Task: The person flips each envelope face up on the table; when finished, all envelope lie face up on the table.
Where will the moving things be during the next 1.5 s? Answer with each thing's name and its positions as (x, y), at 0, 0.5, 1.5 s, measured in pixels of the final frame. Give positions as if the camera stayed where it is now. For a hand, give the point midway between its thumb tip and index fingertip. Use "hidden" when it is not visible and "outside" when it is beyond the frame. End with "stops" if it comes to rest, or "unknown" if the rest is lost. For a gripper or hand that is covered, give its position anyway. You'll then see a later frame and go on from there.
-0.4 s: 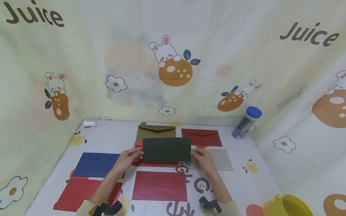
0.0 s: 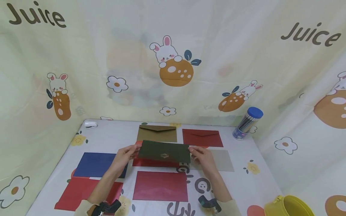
dark green envelope: (164, 152) (159, 150) (117, 138)
left hand: (147, 146) (143, 147) (104, 139)
right hand: (194, 148) (189, 146) (149, 136)

